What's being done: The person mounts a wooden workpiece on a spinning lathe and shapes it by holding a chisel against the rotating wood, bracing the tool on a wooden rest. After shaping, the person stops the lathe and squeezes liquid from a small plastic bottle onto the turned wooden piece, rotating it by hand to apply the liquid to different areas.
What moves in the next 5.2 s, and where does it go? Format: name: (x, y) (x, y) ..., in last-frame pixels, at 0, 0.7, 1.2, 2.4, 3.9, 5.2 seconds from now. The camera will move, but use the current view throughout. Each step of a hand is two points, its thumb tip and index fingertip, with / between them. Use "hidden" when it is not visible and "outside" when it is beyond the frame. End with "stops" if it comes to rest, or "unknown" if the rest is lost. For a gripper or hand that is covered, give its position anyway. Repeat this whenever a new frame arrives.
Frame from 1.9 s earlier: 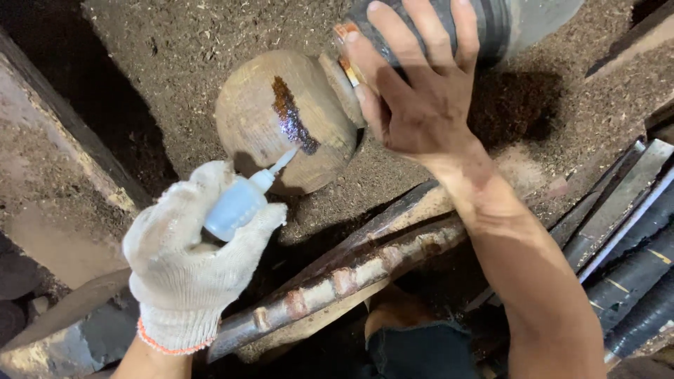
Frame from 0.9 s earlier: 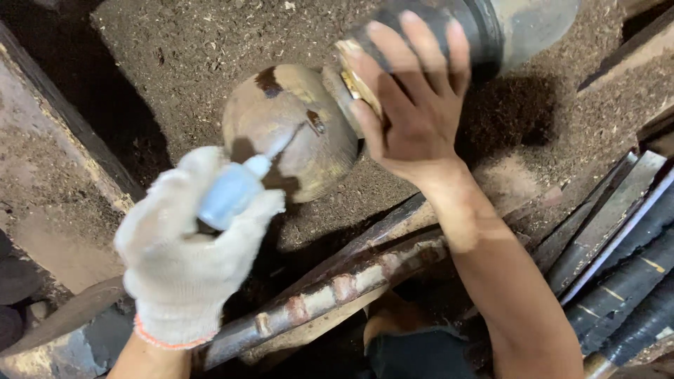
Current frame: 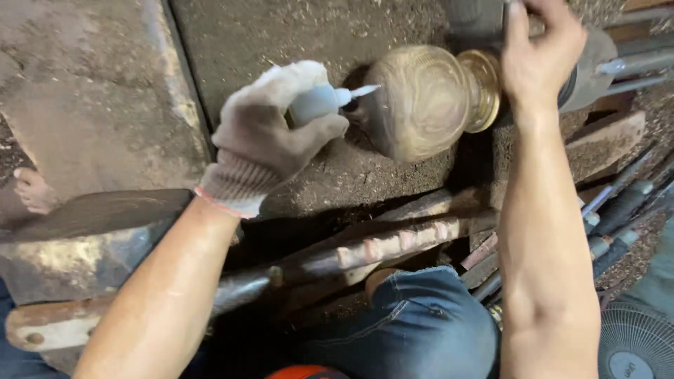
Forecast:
small plastic squeeze bottle: (317, 104) (351, 118) (415, 119) (455, 112) (433, 167) (300, 117)
round turned wooden workpiece: (419, 102) (403, 83) (414, 92) (420, 91) stops
left hand: (342, 122)/(324, 81) (381, 138)/(361, 90) (433, 136)/(427, 92) (471, 125)/(456, 87) (443, 177)/(443, 140) (325, 126)/(291, 94)
right hand: (502, 19)/(512, 4) (481, 34)/(483, 17) (514, 40)/(509, 28) (431, 174)/(433, 154) (407, 173)/(385, 164) (454, 176)/(448, 168)

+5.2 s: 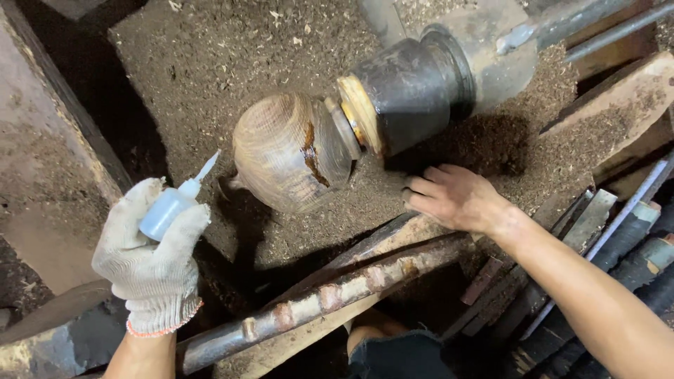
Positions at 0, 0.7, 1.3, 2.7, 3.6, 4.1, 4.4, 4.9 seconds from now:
small plastic squeeze bottle: (168, 212) (140, 200) (137, 196) (121, 204) (204, 220) (246, 208) (242, 188) (251, 215)
left hand: (197, 212)/(161, 193) (161, 202)/(131, 180) (157, 201)/(130, 176) (106, 176)/(110, 160) (237, 223)/(200, 189) (281, 213)/(248, 181) (282, 196)/(245, 165) (285, 226)/(254, 188)
right hand: (422, 204)/(410, 197) (319, 133)/(310, 143) (265, 147)/(270, 104) (276, 191)/(299, 101) (447, 211)/(456, 194) (430, 218)/(431, 205) stops

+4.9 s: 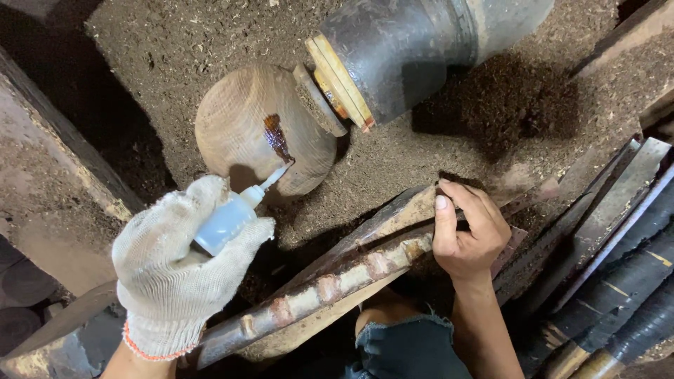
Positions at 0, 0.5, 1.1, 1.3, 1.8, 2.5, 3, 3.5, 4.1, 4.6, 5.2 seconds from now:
small plastic squeeze bottle: (226, 221) (213, 199) (195, 199) (171, 224) (136, 218) (134, 217) (117, 211) (111, 217) (109, 205) (98, 200) (68, 216)
left hand: (270, 228)/(225, 190) (259, 203)/(210, 166) (239, 200)/(194, 159) (209, 224)/(168, 191) (165, 221)/(133, 197) (160, 216)/(124, 190) (138, 221)/(108, 189) (123, 219)/(106, 187) (122, 207)/(116, 179) (111, 196)/(107, 180) (77, 192)/(98, 187)
right hand: (445, 194)/(446, 180) (446, 195)/(448, 181) (412, 189)/(419, 165) (346, 153)/(313, 79) (324, 117)/(324, 118) (289, 184)/(288, 132) (319, 198)/(325, 155) (393, 175)/(369, 170) (279, 184)/(263, 157) (218, 151)/(210, 113) (239, 252)/(226, 187)

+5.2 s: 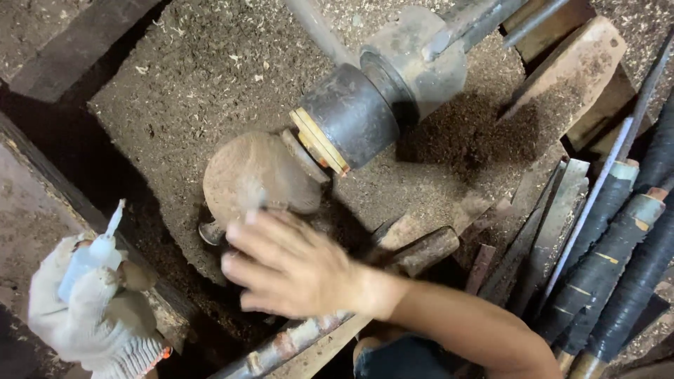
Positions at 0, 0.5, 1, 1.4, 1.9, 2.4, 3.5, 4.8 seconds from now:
small plastic squeeze bottle: (91, 267) (95, 261) (211, 251) (297, 244) (427, 190) (413, 187) (414, 195) (395, 194)
round turned wooden workpiece: (260, 186) (260, 186) (260, 186) (260, 186) (269, 176) stops
left hand: (100, 246)/(115, 240) (116, 284)/(126, 272) unknown
right hand: (242, 283)/(230, 228) (301, 268)/(327, 204) (226, 336)/(209, 290) (298, 261)/(288, 217) (416, 203)/(441, 175) (403, 200)/(412, 184) (406, 204)/(427, 179) (394, 204)/(402, 176)

